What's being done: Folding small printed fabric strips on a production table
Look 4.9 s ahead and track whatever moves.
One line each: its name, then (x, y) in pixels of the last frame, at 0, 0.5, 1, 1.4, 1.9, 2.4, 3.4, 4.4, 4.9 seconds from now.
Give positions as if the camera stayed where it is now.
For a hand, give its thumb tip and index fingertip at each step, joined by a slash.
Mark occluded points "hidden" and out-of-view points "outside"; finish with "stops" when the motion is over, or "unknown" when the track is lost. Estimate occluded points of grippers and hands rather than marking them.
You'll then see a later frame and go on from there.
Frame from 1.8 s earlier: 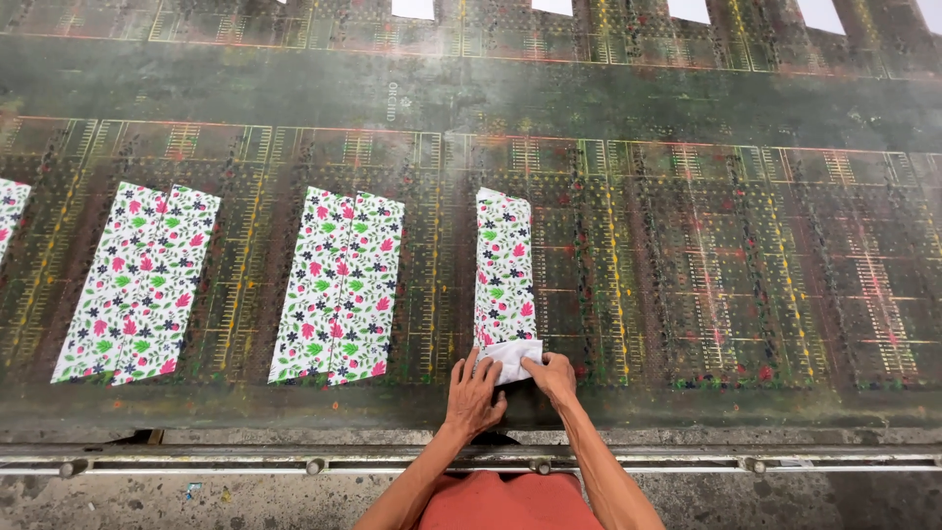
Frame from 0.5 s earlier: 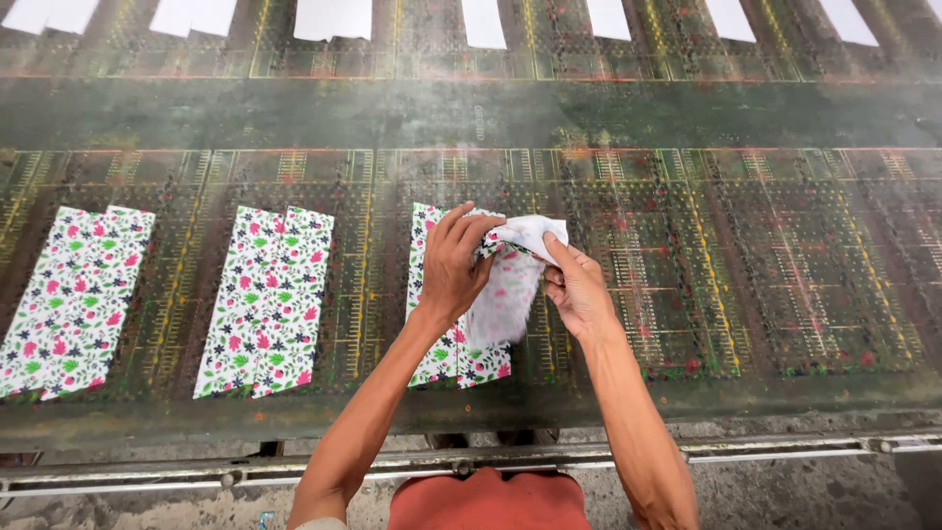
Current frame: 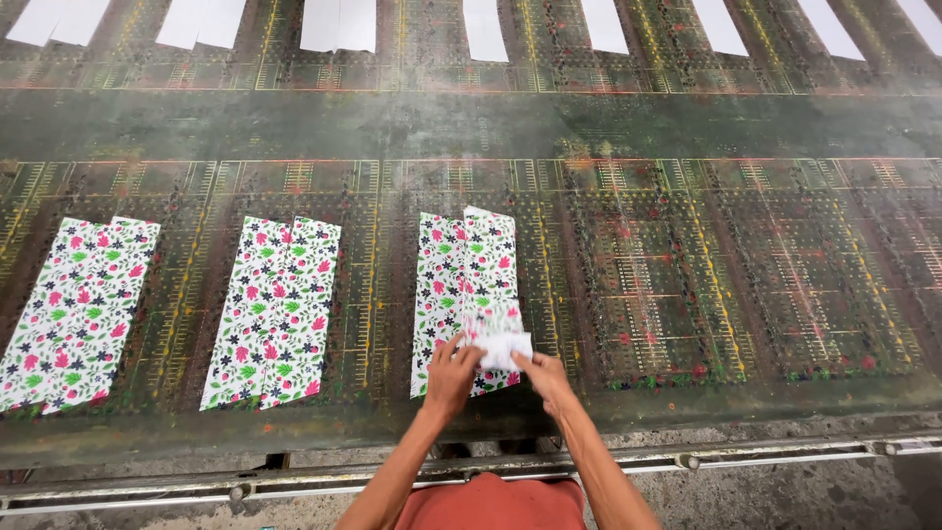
stack of floral fabric strips: (493, 294) (487, 304) (485, 286) (472, 196) (418, 289) (411, 302) (417, 297) (274, 281) (73, 273)
left hand: (474, 359)/(484, 353) (467, 390)/(477, 380) (477, 379)/(473, 355) (442, 219)/(449, 195) (401, 354)/(407, 352) (392, 386)/(395, 378) (406, 396)/(400, 381) (236, 306)/(228, 284) (59, 248)/(36, 219)
right hand: (511, 352)/(515, 357) (503, 376)/(513, 380) (495, 348)/(501, 355) (487, 190)/(492, 204) (431, 347)/(444, 352) (429, 372)/(448, 374) (427, 369)/(453, 368) (310, 276)/(314, 286) (107, 228)/(123, 244)

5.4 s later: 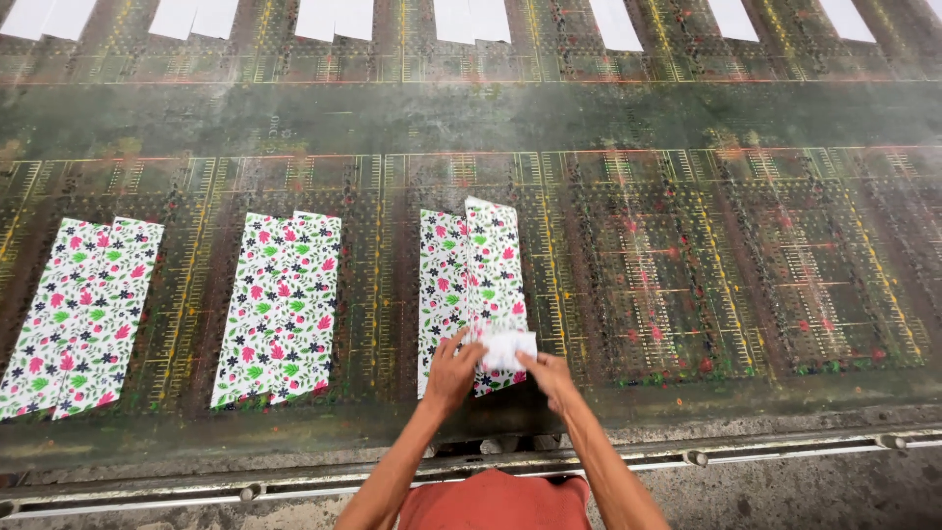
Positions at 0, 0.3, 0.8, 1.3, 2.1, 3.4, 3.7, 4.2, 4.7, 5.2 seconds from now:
stack of floral fabric strips: (497, 287) (492, 295) (486, 290) (494, 245) (425, 294) (431, 301) (433, 303) (426, 309) (382, 302) (157, 317)
left hand: (473, 355)/(486, 350) (474, 372)/(480, 371) (480, 393)/(473, 362) (472, 284)/(472, 265) (410, 374)/(412, 373) (435, 402)/(421, 376) (423, 397)/(422, 382) (420, 422)/(412, 392) (369, 378)/(366, 359) (90, 301)/(115, 256)
right hand: (518, 352)/(524, 357) (510, 364)/(527, 360) (501, 357)/(510, 363) (505, 259)/(516, 270) (443, 365)/(456, 363) (444, 369)/(463, 367) (448, 369)/(474, 364) (446, 377)/(464, 381) (400, 350)/(414, 355) (214, 260)/(224, 277)

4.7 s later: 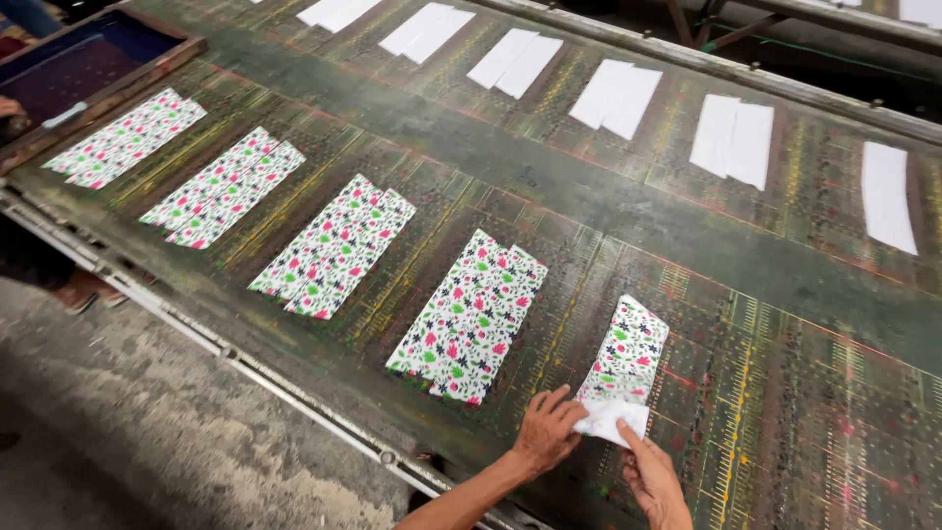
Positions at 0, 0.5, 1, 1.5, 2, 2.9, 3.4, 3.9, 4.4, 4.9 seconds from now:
stack of floral fabric strips: (621, 371) (513, 299) (467, 208) (471, 295) (469, 294) (444, 185) (428, 271) (429, 271) (430, 268) (430, 276)
left hand: (576, 430)/(587, 413) (501, 270)/(522, 246) (438, 218)/(454, 205) (419, 348)/(427, 345) (423, 373)/(428, 343) (410, 225)/(422, 215) (381, 317)/(382, 317) (370, 341)/(385, 322) (385, 331)/(392, 310) (380, 335)/(390, 328)
right hand: (618, 422)/(624, 434) (566, 279)/(559, 293) (485, 228)/(482, 242) (451, 355)/(459, 368) (450, 348)/(459, 361) (433, 212)/(439, 229) (411, 331)/(423, 341) (405, 329)/(421, 343) (409, 318)/(415, 331) (404, 335)/(412, 348)

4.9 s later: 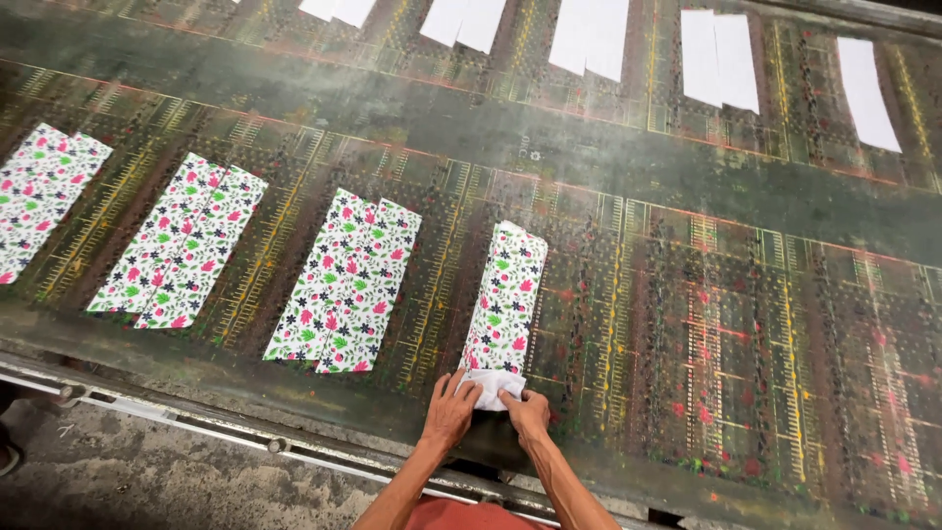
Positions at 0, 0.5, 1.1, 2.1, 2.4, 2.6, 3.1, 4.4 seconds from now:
stack of floral fabric strips: (503, 315) (504, 314) (483, 312) (492, 316) (491, 318) (487, 313) (422, 291) (304, 267)
left hand: (471, 397)/(480, 386) (496, 417)/(480, 384) (452, 421)/(456, 383) (464, 392)/(459, 397) (465, 422)/(459, 393) (470, 416)/(456, 385) (399, 324)/(393, 303) (252, 329)/(254, 330)
right hand: (500, 390)/(508, 398) (499, 385)/(505, 390) (482, 383)/(491, 397) (488, 390)/(510, 396) (485, 386)/(501, 393) (481, 384)/(490, 394) (437, 305)/(446, 314) (297, 339)/(329, 343)

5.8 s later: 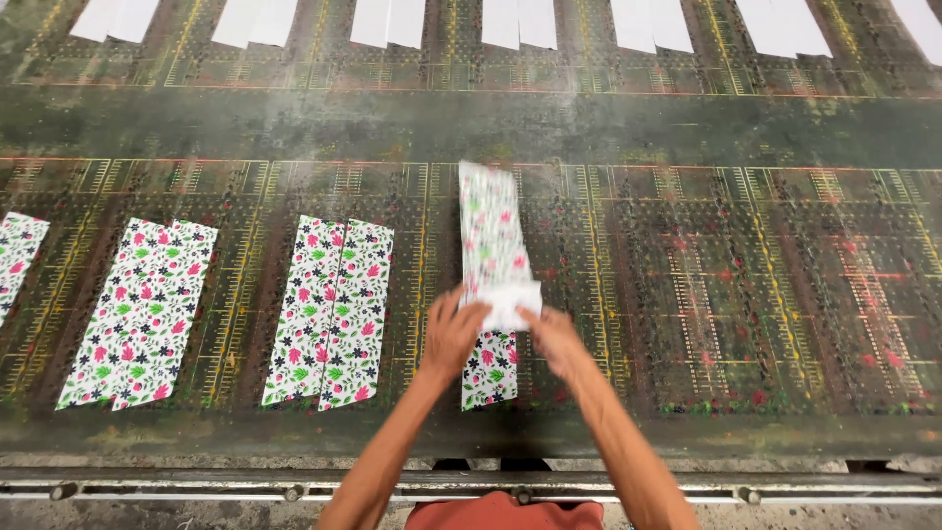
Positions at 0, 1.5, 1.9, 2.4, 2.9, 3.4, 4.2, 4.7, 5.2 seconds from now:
stack of floral fabric strips: (496, 250) (477, 284) (419, 181) (271, 258) (289, 310) (286, 301) (117, 218) (208, 305) (200, 307)
left hand: (475, 319)/(490, 308) (462, 374)/(463, 351) (395, 198)/(387, 170) (259, 323)/(264, 309) (256, 392)/(261, 390) (268, 396)/(261, 371) (117, 281)/(111, 259) (165, 390)/(170, 384) (172, 418)/(171, 389)
right hand: (514, 308)/(522, 322) (489, 346)/(500, 356) (426, 172)/(437, 191) (272, 305)/(288, 319) (295, 384)/(314, 389) (284, 365)/(297, 377) (124, 252)/(150, 269) (212, 380)/(259, 375) (211, 378)/(228, 390)

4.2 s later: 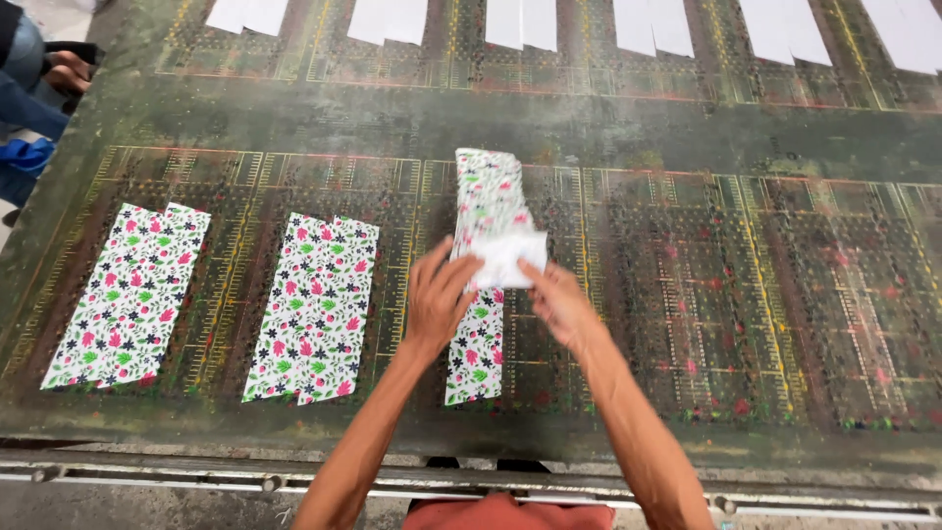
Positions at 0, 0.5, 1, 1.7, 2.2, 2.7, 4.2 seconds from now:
stack of floral fabric strips: (496, 224) (461, 306) (457, 308) (387, 286) (189, 283) (238, 285) (134, 178)
left hand: (479, 285)/(482, 263) (434, 388)/(443, 383) (443, 416)/(443, 387) (352, 327)/(348, 304) (184, 243)/(175, 214) (221, 363)/(219, 349) (119, 203)/(98, 173)
right hand: (514, 259)/(523, 275) (470, 380)/(498, 376) (469, 378)/(487, 391) (409, 300)/(417, 321) (214, 228)/(224, 250) (239, 350)/(250, 365) (127, 176)/(157, 194)

